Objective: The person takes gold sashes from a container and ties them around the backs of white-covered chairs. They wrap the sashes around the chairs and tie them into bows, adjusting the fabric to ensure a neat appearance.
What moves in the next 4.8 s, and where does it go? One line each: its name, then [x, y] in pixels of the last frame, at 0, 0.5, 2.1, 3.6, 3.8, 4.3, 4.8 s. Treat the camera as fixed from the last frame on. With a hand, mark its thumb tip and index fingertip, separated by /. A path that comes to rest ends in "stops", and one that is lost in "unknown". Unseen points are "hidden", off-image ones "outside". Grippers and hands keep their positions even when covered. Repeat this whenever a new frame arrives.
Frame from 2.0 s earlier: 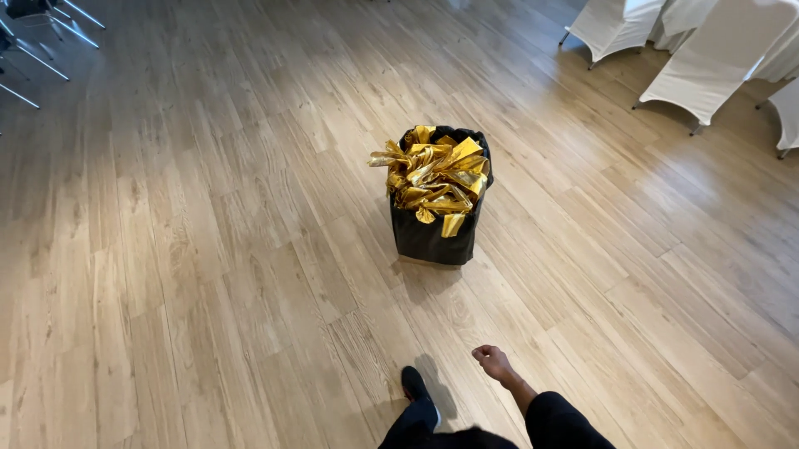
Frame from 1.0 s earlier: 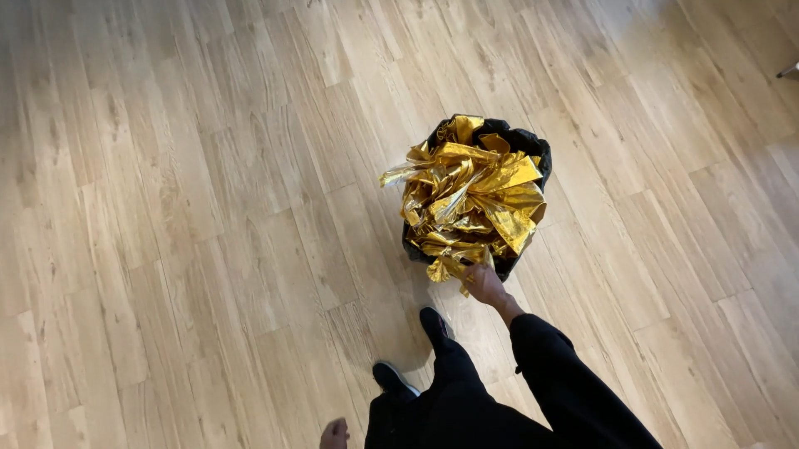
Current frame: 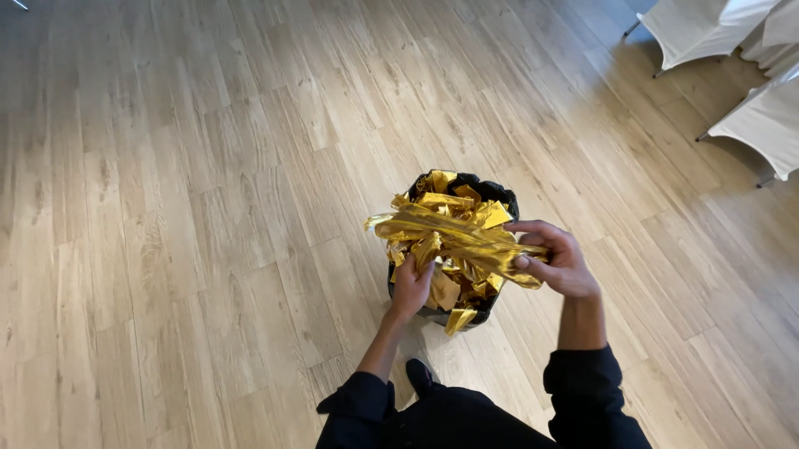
gold sash with bow: [459, 241] [423, 244] outside hidden hidden hidden hidden
left hand: [435, 266]/[431, 263] [405, 285]/[408, 255] outside unknown
right hand: [512, 264]/[504, 231] [474, 263]/[429, 248] outside unknown

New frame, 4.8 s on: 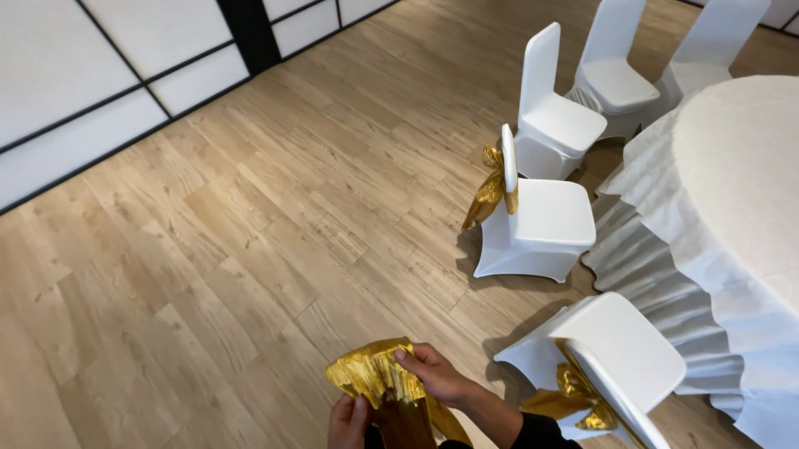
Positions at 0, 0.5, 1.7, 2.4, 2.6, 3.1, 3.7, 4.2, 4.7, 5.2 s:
gold sash with bow: [381, 377] [344, 180] [454, 19] outside outside outside outside outside outside outside
left hand: [363, 394]/[373, 381] [335, 159]/[337, 170] [454, 8]/[451, 9] outside outside outside outside outside outside outside
right hand: [398, 351]/[413, 365] [405, 176]/[390, 180] [498, 119]/[514, 127] [502, 64]/[518, 81] [499, 2]/[517, 9] outside outside outside outside outside

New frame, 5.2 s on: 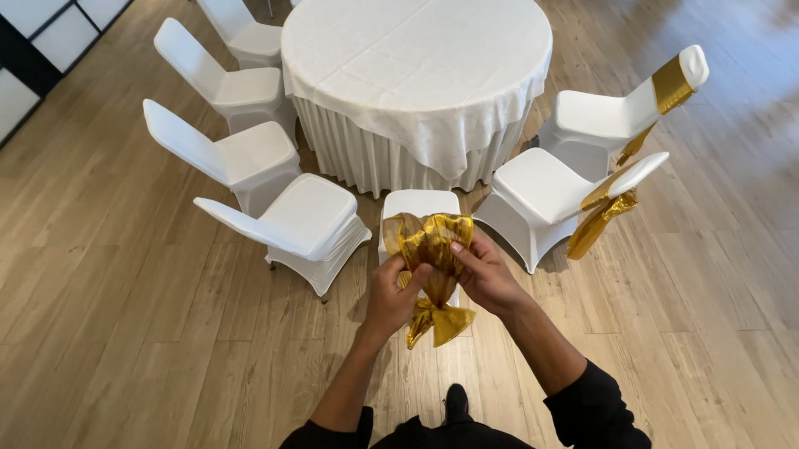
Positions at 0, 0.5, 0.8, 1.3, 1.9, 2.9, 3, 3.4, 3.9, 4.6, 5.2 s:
gold sash with bow: [431, 262] [427, 269] [439, 288] [431, 313] [423, 318] [445, 281] [447, 280] [440, 267] [428, 278] [434, 274] [442, 278]
left hand: [429, 262]/[428, 273] [407, 253]/[411, 241] [408, 281]/[426, 264] [412, 292]/[415, 268] [404, 304]/[393, 272] [392, 261]/[389, 239] [384, 259]/[377, 252] [371, 276]/[383, 245] [377, 268]/[384, 252] [372, 280]/[384, 247] [397, 304]/[387, 272]
right hand: [452, 243]/[441, 227] [487, 236]/[471, 230] [470, 245]/[453, 250] [469, 330]/[433, 326] [438, 307]/[436, 322] [499, 260]/[497, 266] [506, 258]/[505, 263] [515, 249]/[500, 241] [483, 248]/[463, 235] [484, 295]/[485, 255] [484, 252]/[480, 254]

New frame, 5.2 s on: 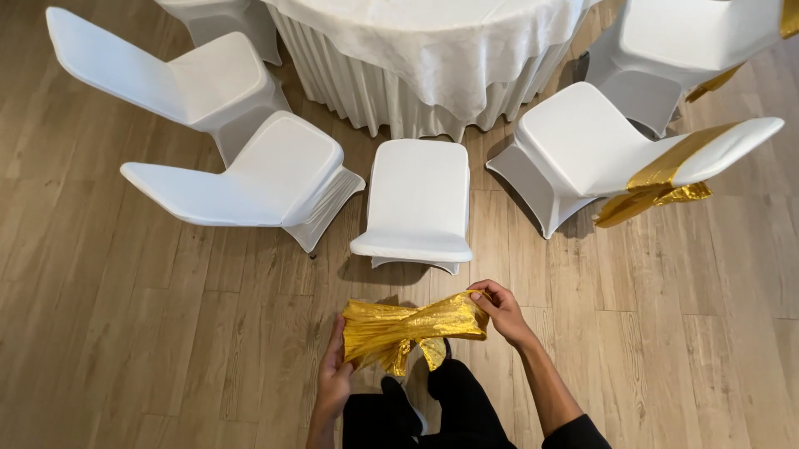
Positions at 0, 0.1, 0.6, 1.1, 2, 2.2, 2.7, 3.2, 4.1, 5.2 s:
gold sash with bow: [412, 328] [409, 315] [408, 260] stops
left hand: [350, 362]/[341, 318] [353, 344]/[342, 304] [368, 269]/[354, 247] [339, 262]/[360, 238] [343, 241]/[352, 230] [337, 244]/[352, 229] [357, 263]/[345, 234] [355, 271]/[346, 239] [355, 243]/[362, 238] [347, 241]/[353, 237]
right hand: [474, 293]/[469, 294] [470, 281]/[466, 284] [448, 238]/[449, 231] [459, 245]/[445, 246] [471, 257]/[467, 237] [474, 271]/[467, 238] [457, 251]/[466, 232] [477, 250]/[469, 233] [360, 258]/[360, 257] [355, 262]/[359, 256]

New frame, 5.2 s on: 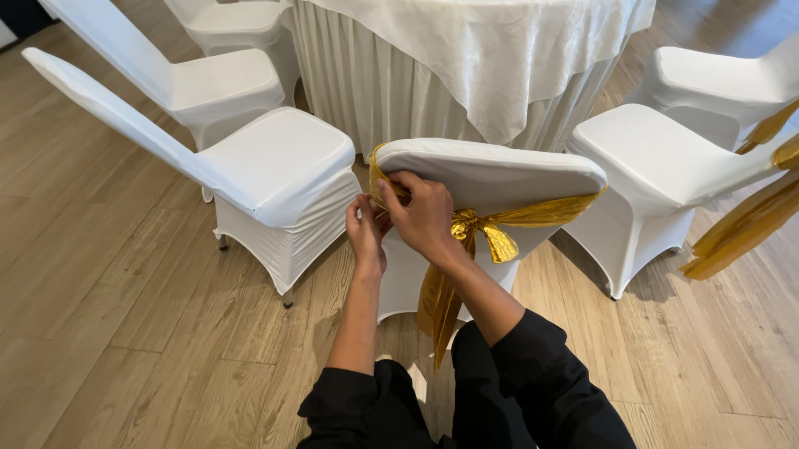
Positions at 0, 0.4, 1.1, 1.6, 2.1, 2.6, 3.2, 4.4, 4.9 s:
left hand: [361, 195]/[369, 198] [376, 212]/[371, 218] [387, 194]/[363, 161] [357, 200]/[347, 166] [378, 203]/[363, 166] [440, 222]/[436, 226] [452, 232]/[436, 220] [458, 213]/[447, 226] [457, 224]/[451, 228]
right hand: [381, 182]/[389, 182] [387, 177]/[386, 178] [608, 181]/[593, 177] [608, 192]/[590, 187] [599, 180]/[573, 168] [501, 236]/[509, 229] [500, 234]/[506, 226] [501, 219]/[501, 216] [508, 225]/[507, 223]

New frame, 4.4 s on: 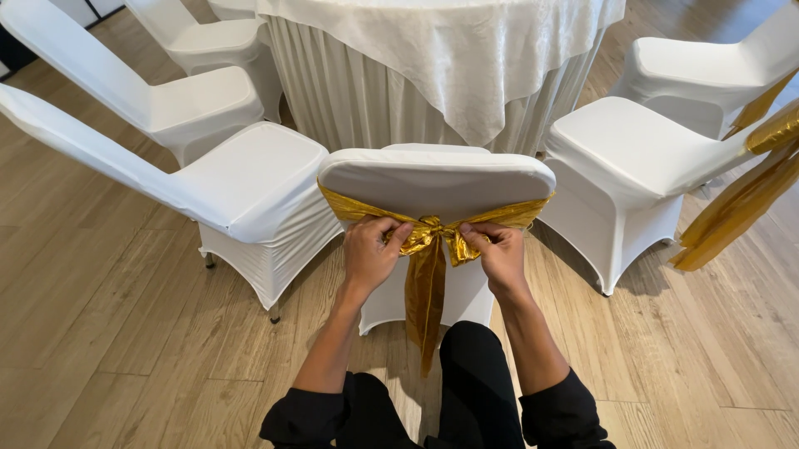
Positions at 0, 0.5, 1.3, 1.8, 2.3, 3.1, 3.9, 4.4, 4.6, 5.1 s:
left hand: [413, 223]/[404, 237] [413, 235]/[410, 238] [406, 259]/[401, 255] [394, 239]/[391, 229] [410, 268]/[384, 230] [403, 243]/[411, 255] [400, 255]/[389, 244] [399, 262]/[397, 241] [406, 258]/[399, 244] [400, 254]/[398, 246]
right hand: [458, 226]/[458, 224] [467, 232]/[466, 230] [454, 254]/[495, 251] [464, 241]/[478, 229] [473, 248]/[481, 240] [468, 255]/[480, 238] [455, 272]/[464, 249] [451, 258]/[469, 247] [454, 261]/[462, 242] [464, 254]/[470, 241]

